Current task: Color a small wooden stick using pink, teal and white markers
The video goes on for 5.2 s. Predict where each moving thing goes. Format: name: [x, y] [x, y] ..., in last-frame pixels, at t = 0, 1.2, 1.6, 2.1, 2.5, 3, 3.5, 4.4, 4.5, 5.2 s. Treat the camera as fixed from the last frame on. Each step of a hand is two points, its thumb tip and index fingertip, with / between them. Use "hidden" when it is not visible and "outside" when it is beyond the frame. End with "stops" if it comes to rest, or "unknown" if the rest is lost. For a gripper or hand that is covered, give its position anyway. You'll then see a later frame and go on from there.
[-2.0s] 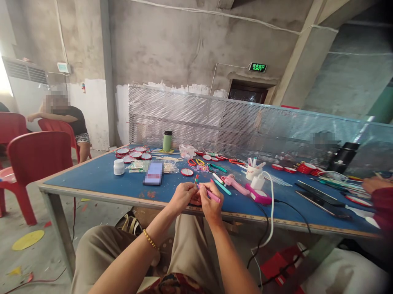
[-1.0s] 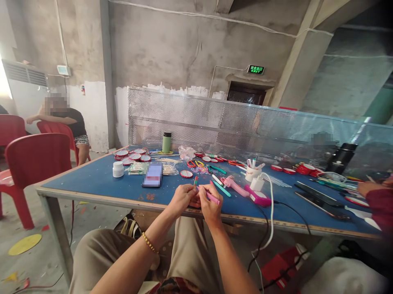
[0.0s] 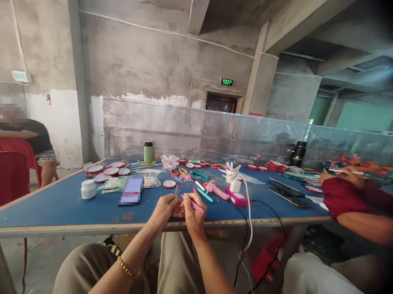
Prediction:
pink marker: [193, 205] [196, 203] [203, 195] [199, 192] [199, 193] [197, 193] stops
left hand: [184, 198]/[181, 205] [183, 196]/[181, 203] [185, 192]/[185, 196] [184, 190]/[185, 194] [186, 192]/[185, 196] [186, 191]/[184, 199] stops
right hand: [185, 194]/[183, 201] [185, 192]/[184, 200] [192, 188]/[191, 188] [190, 185]/[189, 187] [189, 186]/[189, 186] [187, 187]/[187, 191] [186, 188]/[186, 193] stops

